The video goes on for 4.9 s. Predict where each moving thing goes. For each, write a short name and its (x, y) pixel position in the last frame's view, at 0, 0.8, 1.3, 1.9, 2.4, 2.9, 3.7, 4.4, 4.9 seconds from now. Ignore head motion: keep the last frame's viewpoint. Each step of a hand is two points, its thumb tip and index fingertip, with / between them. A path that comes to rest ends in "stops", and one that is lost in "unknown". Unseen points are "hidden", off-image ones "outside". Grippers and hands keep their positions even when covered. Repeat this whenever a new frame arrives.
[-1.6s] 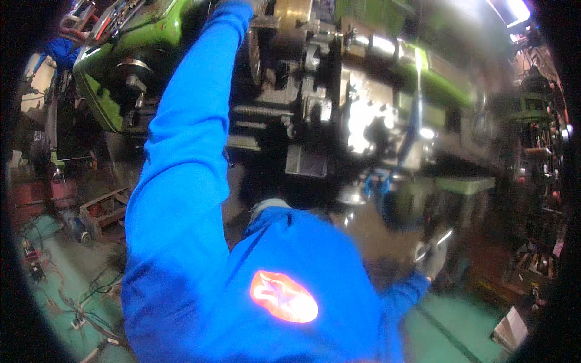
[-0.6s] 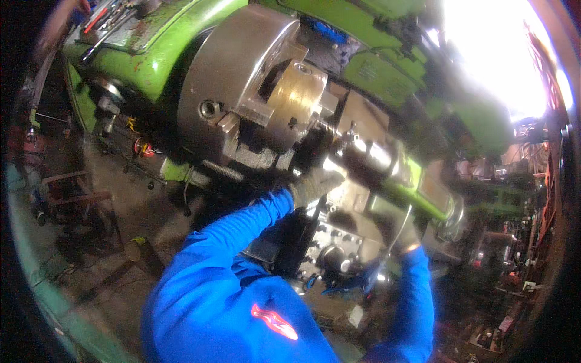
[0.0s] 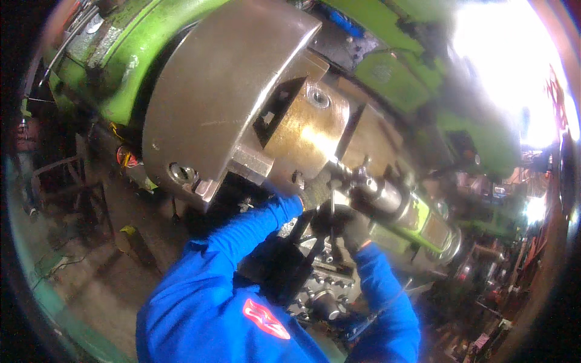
right hand: (333, 214)/(325, 210) (321, 200)/(313, 200) (322, 198)/(312, 197) (309, 213)/(313, 215) (310, 218)/(311, 216) (310, 227)/(311, 218) (311, 222)/(312, 221) (306, 224)/(304, 211) (320, 200)/(317, 195)

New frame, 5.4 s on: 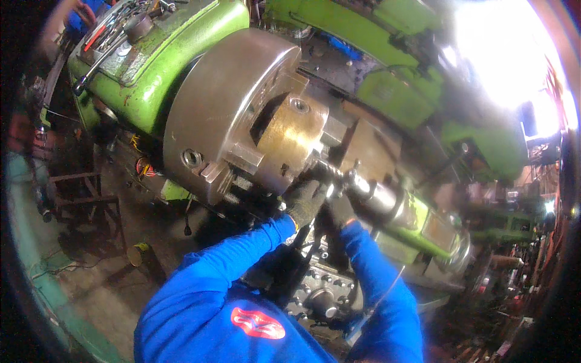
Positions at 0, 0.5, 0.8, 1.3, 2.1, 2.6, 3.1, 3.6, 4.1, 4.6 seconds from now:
thin steel rod wrench: hidden (338, 204) (339, 226) (342, 222) (341, 219) (335, 213) hidden hidden hidden hidden
left hand: (322, 191)/(319, 187) (321, 198)/(321, 207) (330, 207)/(332, 215) (339, 206)/(339, 212) (340, 200)/(338, 209) (343, 192)/(350, 194) (342, 201)/(351, 198) (336, 199)/(338, 193) (319, 205)/(317, 196) (321, 224)/(322, 218)
right hand: (325, 201)/(322, 198) (340, 218)/(339, 210) (352, 240)/(348, 230) (358, 237)/(355, 228) (346, 228)/(346, 218) (332, 218)/(337, 215) (331, 220)/(334, 215) (331, 220)/(331, 208) (325, 238)/(322, 221) (376, 200)/(377, 185)

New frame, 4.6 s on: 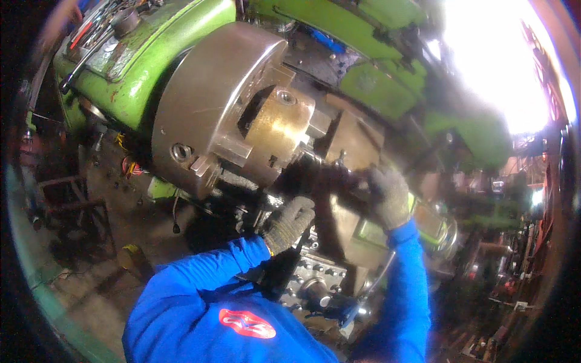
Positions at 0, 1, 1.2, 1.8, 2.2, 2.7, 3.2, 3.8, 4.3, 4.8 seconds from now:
left hand: (308, 215)/(309, 208) (355, 193)/(356, 169) (365, 168)/(368, 149) (358, 158)/(361, 153) (303, 173)/(314, 149) (262, 62)/(227, 33) (271, 57)/(231, 29) (269, 62)/(234, 32) (255, 69)/(228, 48) (257, 65)/(225, 46)
right hand: (361, 189)/(362, 174) (374, 172)/(384, 151) (371, 174)/(384, 159) (373, 175)/(382, 172) (370, 180)/(377, 180) (369, 176)/(372, 176) (369, 182)/(373, 176) (329, 192)/(327, 179) (352, 180)/(339, 184) (363, 135)/(355, 130)

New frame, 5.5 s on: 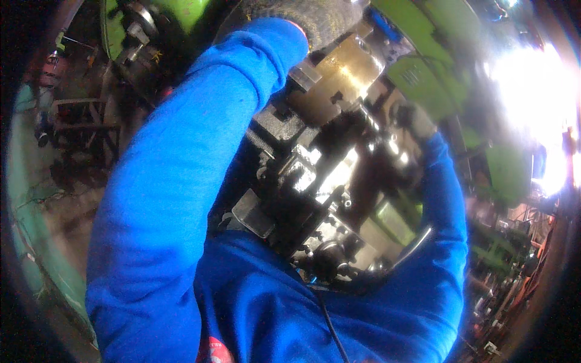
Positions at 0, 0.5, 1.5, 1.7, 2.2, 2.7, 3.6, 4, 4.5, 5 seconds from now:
left hand: outside (357, 2)/outside (360, 3)/outside outside (353, 3)/outside (351, 1)/outside outside outside outside outside
right hand: (398, 120)/(391, 115) (398, 117)/(390, 113) (410, 130)/(410, 134) (411, 119)/(416, 134) (413, 120)/(416, 134) (411, 119)/(417, 132) (413, 111)/(411, 102) (416, 136)/(417, 127) (366, 174)/(361, 169) (366, 152)/(360, 144)

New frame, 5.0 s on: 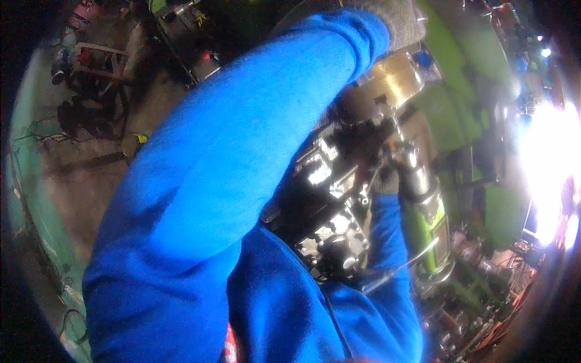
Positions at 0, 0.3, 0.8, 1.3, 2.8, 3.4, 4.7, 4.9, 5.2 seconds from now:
thin steel rod wrench: (373, 180) (367, 175) (354, 161) (358, 172) (354, 174) hidden (387, 190) (390, 206) (387, 198)
left hand: (422, 20)/outside (423, 18)/outside (435, 25)/outside (438, 26)/outside (438, 26)/outside (434, 24)/outside (433, 29)/outside (435, 18)/outside (381, 171)/(396, 162)
right hand: (383, 163)/(379, 155) (387, 156)/(381, 150) (375, 153)/(371, 145) (378, 142)/(378, 138) (386, 148)/(379, 148) (382, 143)/(378, 151) (380, 198)/(383, 185) (389, 219)/(390, 209) (389, 255)/(392, 244)

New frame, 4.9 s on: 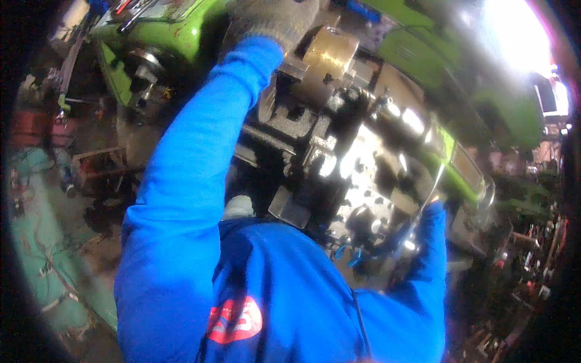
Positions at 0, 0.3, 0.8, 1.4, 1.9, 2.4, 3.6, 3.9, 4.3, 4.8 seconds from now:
thin steel rod wrench: (403, 163) (397, 157) (386, 147) (373, 136) hidden hidden hidden hidden hidden hidden
left hand: outside (353, 138)/(362, 125) (381, 148)/(381, 141) (366, 124)/(368, 118) (375, 122)/(373, 119) (371, 125)/(370, 119) (373, 128)/(377, 122) (372, 121)/(375, 115) (373, 119)/(376, 114) (379, 116)/(382, 114)
right hand: (408, 175)/(405, 166) (424, 207)/(423, 196) (398, 167)/(390, 149) (382, 151)/(382, 147) (386, 133)/(389, 123) (384, 128)/(382, 119) (384, 136)/(392, 132) (380, 139)/(382, 147) (385, 145)/(387, 148) (387, 142)/(389, 146)

